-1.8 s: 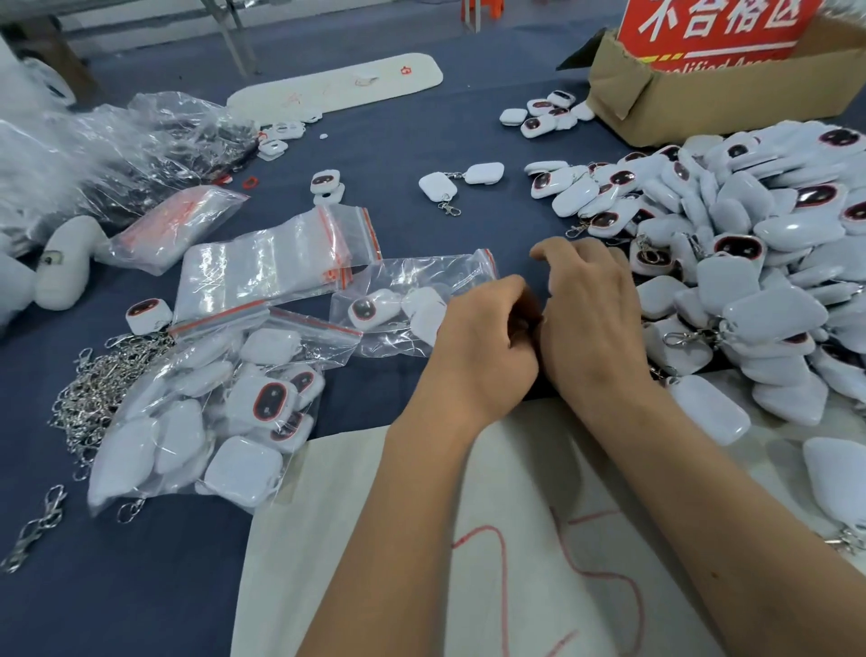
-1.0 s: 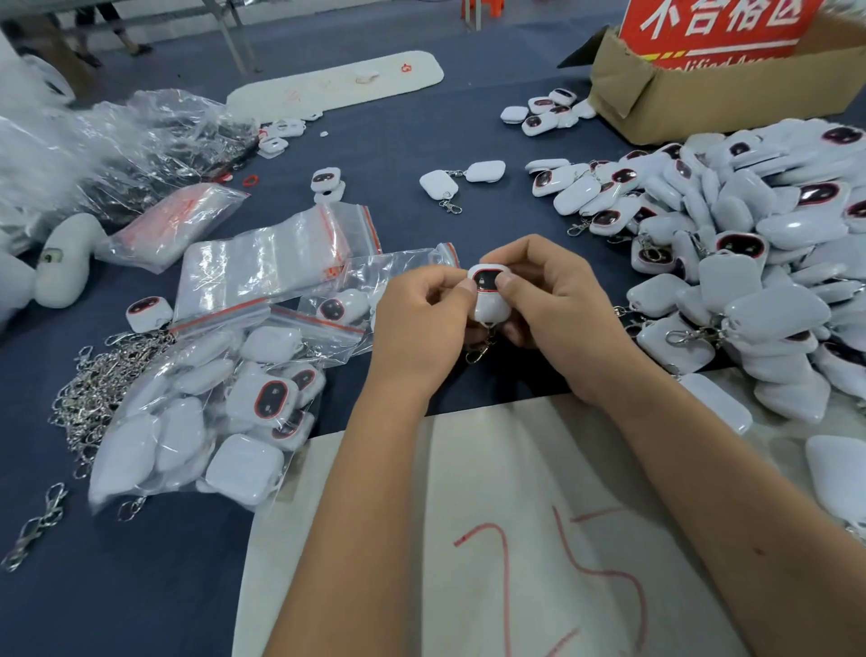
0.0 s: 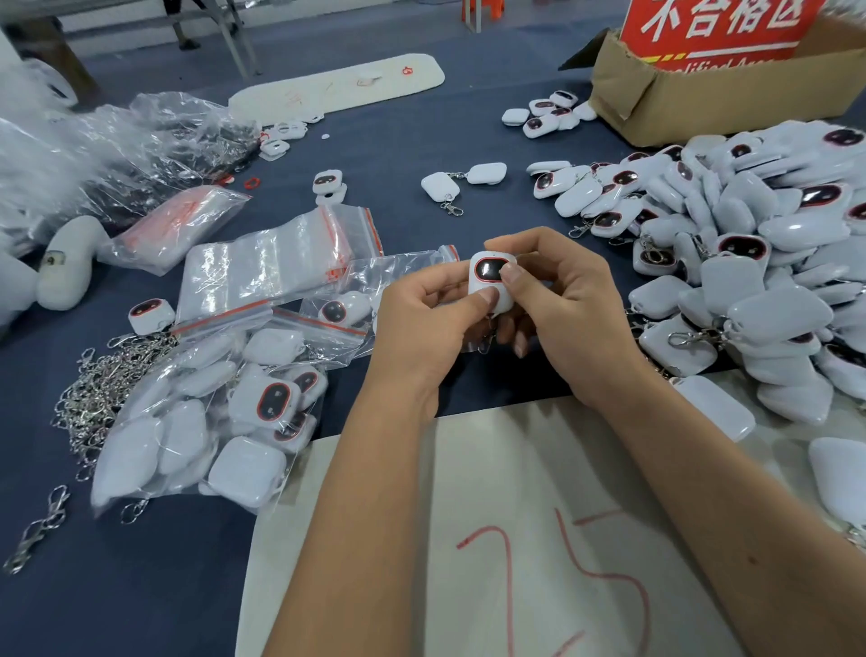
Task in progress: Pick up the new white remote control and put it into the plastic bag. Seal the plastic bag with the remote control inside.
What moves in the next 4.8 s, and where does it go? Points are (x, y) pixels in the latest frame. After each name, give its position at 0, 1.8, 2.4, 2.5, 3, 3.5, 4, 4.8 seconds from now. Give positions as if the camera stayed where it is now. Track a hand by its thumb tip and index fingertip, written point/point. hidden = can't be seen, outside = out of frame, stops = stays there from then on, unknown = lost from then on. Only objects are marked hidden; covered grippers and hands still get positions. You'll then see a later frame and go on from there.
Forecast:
white keychain remote: hidden (624, 213) (542, 250) (532, 237) (507, 289) (500, 301) (511, 294) (516, 293)
left hand: (488, 298)/(496, 274) (598, 188)/(620, 184) (526, 245)/(514, 247) (519, 228)/(513, 243) (481, 284)/(472, 277) (464, 266)/(484, 301) (486, 282)/(495, 274) (516, 305)/(506, 293)
right hand: (509, 269)/(491, 260) (711, 79)/(698, 55) (584, 237)/(574, 213) (589, 245)/(578, 227) (523, 282)/(508, 253) (514, 288)/(506, 268) (523, 271)/(503, 265) (512, 281)/(520, 275)

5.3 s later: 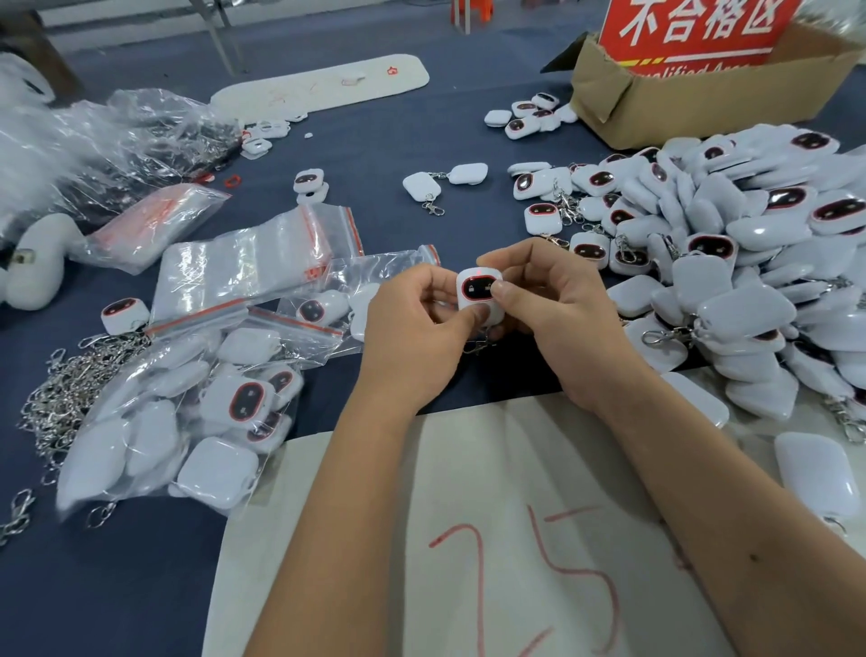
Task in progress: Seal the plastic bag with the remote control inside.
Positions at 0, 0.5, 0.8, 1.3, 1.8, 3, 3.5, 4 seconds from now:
clear zip bag with a few remotes: (348, 298) (348, 298) (345, 299) (360, 298) (359, 295) (389, 310) (354, 305) (344, 303)
white keychain remote: (480, 293) (500, 242) (523, 240) (481, 275) (486, 286) (393, 302) (393, 302) hidden
white keychain remote: (589, 248) (589, 248) (589, 248) (589, 248) (589, 248) (586, 244) (564, 257) (477, 294)
left hand: (486, 307)/(471, 297) (480, 282)/(489, 241) (471, 303)/(431, 274) (456, 301)/(463, 315) (461, 284)/(464, 298) (511, 295)/(509, 306) (449, 310)/(462, 304) (429, 306)/(449, 291)
right hand: (494, 285)/(482, 273) (500, 260)/(482, 268) (522, 264)/(515, 269) (493, 282)/(478, 271) (483, 293)/(469, 281) (549, 286)/(547, 229) (521, 299)/(518, 250) (473, 313)/(496, 307)

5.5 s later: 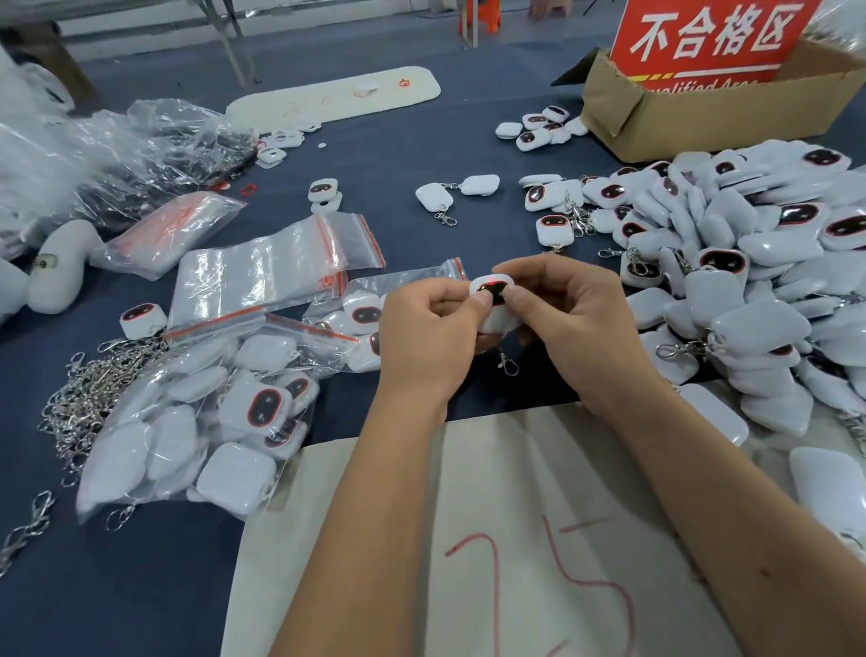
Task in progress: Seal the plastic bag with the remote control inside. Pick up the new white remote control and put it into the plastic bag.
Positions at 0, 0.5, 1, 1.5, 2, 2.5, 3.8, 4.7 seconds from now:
clear zip bag with a few remotes: (363, 314) (363, 314) (363, 314) (359, 315) (361, 310) (365, 313) (394, 325) (366, 328)
white keychain remote: (494, 301) (505, 300) (489, 288) (498, 263) (500, 292) (508, 292) hidden hidden
left hand: (482, 297)/(489, 296) (503, 306)/(503, 298) (496, 307)/(487, 285) (456, 300)/(468, 271) (446, 315)/(445, 308) (468, 308)/(474, 317) (506, 274)/(503, 308) (489, 274)/(502, 283)
right hand: (510, 289)/(497, 279) (508, 288)/(506, 284) (515, 270)/(495, 284) (518, 277)/(505, 281) (523, 261)/(533, 307) (531, 258)/(533, 303) (512, 277)/(500, 306) (557, 284)/(527, 277)

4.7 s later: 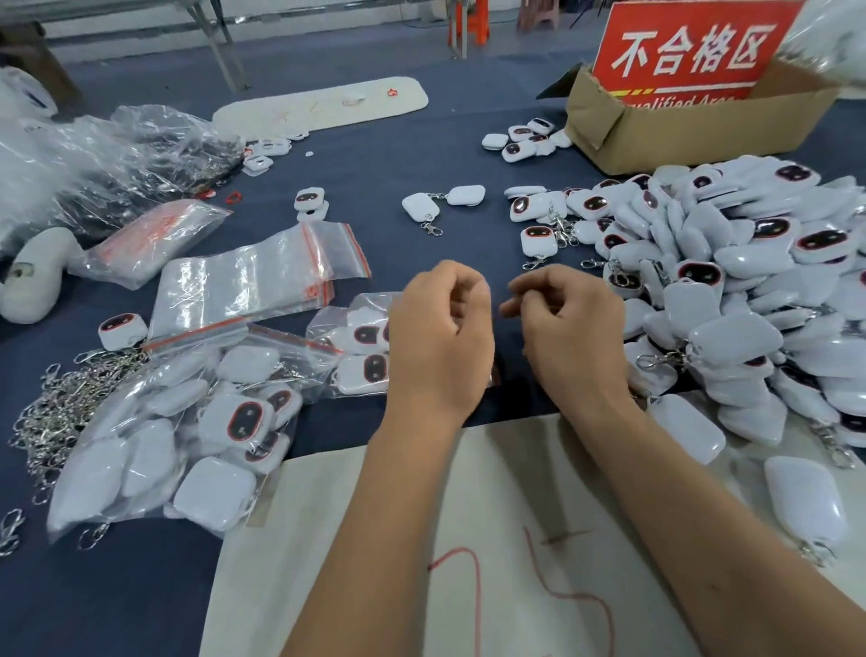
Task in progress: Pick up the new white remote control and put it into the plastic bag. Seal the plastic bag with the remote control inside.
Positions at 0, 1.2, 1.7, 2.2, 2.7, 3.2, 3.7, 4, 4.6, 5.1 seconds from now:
white keychain remote: (539, 241) (487, 295) (472, 307) (475, 319) (471, 314) (472, 304) (476, 311) (478, 314) (480, 312) (478, 272)
left hand: (473, 285)/(485, 295) (463, 284)/(462, 300) (452, 307)/(460, 286) (454, 309)/(472, 307) (474, 322)/(485, 290) (475, 315)/(476, 274) (471, 301)/(475, 291) (465, 300)/(480, 299) (457, 295)/(477, 295) (449, 279)/(459, 273)
right hand: (540, 295)/(511, 288) (492, 300)/(507, 280) (525, 301)/(502, 284) (497, 303)/(481, 299) (493, 302)/(480, 291) (492, 295)/(478, 295) (494, 298)/(478, 303) (493, 294)/(484, 314) (499, 294)/(486, 311) (494, 297)/(492, 292)

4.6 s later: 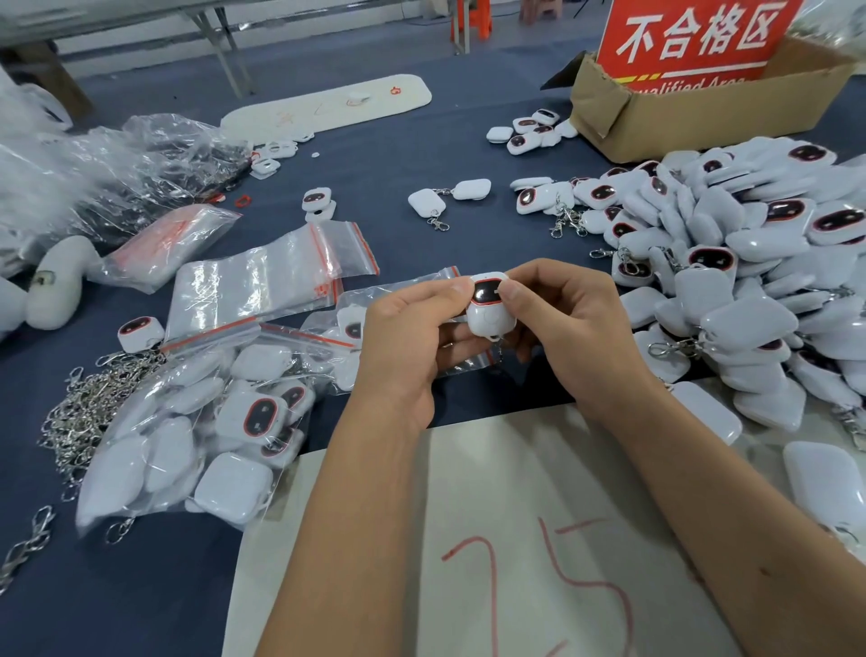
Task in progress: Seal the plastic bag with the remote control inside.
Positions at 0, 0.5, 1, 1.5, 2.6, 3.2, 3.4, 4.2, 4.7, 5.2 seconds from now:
white keychain remote: (489, 303) (485, 264) (656, 69) hidden hidden hidden hidden hidden hidden hidden
white keychain remote: (536, 199) (536, 199) (540, 200) (543, 200) (487, 308) (486, 309) (485, 313) (494, 319) (485, 300) (511, 277)
left hand: (465, 288)/(485, 287) (456, 272)/(466, 265) (591, 115)/(603, 114) (528, 210)/(540, 204) (459, 304)/(468, 298) (467, 303)/(483, 303) (468, 307)/(478, 306) (499, 325)/(491, 315) (497, 315)/(481, 303) (488, 316)/(443, 297)
right hand: (506, 285)/(495, 303) (502, 288)/(500, 284) (664, 86)/(661, 75) (630, 116)/(618, 111) (495, 318)/(492, 285) (495, 317)/(489, 283) (493, 321)/(488, 290) (501, 310)/(493, 307) (503, 296)/(490, 295) (528, 296)/(518, 293)

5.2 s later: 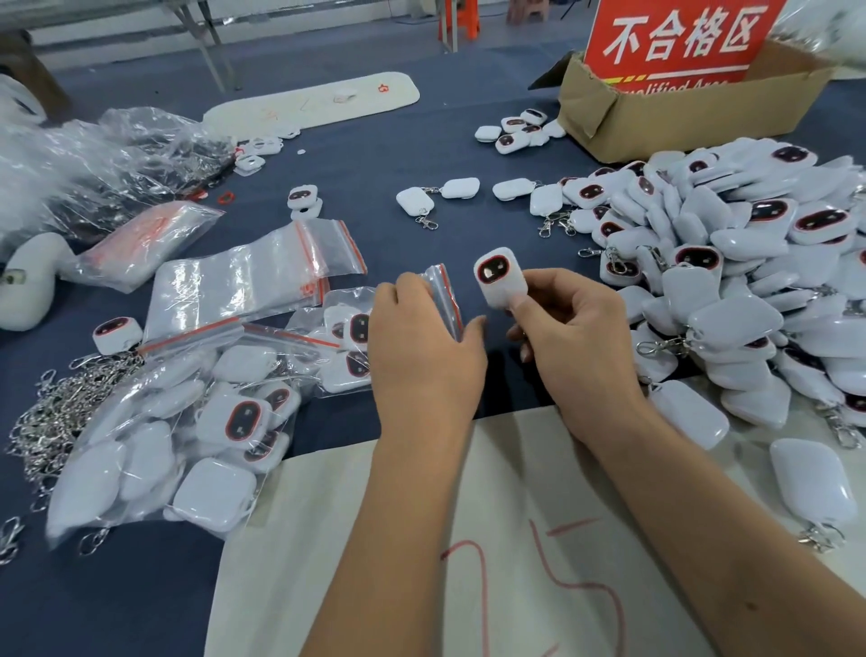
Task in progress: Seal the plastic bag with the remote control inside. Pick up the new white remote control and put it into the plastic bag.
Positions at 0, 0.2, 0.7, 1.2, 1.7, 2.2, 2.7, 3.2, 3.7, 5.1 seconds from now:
clear zip bag with a few remotes: (349, 339) (341, 338) (334, 338) (333, 339) (339, 339) (340, 340) (340, 340) (378, 329) (398, 328) (347, 334)
white keychain remote: (499, 276) (482, 302) (479, 293) (487, 298) (512, 308) (478, 302) (467, 318) (451, 328) (435, 337) hidden
left hand: (477, 315)/(431, 296) (446, 310)/(422, 306) (444, 321)/(447, 312) (437, 313)/(449, 311) (419, 319)/(424, 341) (458, 327)/(459, 346) (441, 306)/(451, 317) (486, 290)/(490, 300) (252, 319)/(266, 300) (465, 315)/(459, 349)
right hand: (516, 296)/(507, 292) (520, 296)/(507, 291) (527, 290)/(509, 284) (535, 288)/(517, 270) (557, 283)/(539, 267) (514, 290)/(507, 282) (485, 322)/(476, 309) (496, 321)/(461, 300) (463, 314)/(464, 330) (541, 325)/(546, 289)

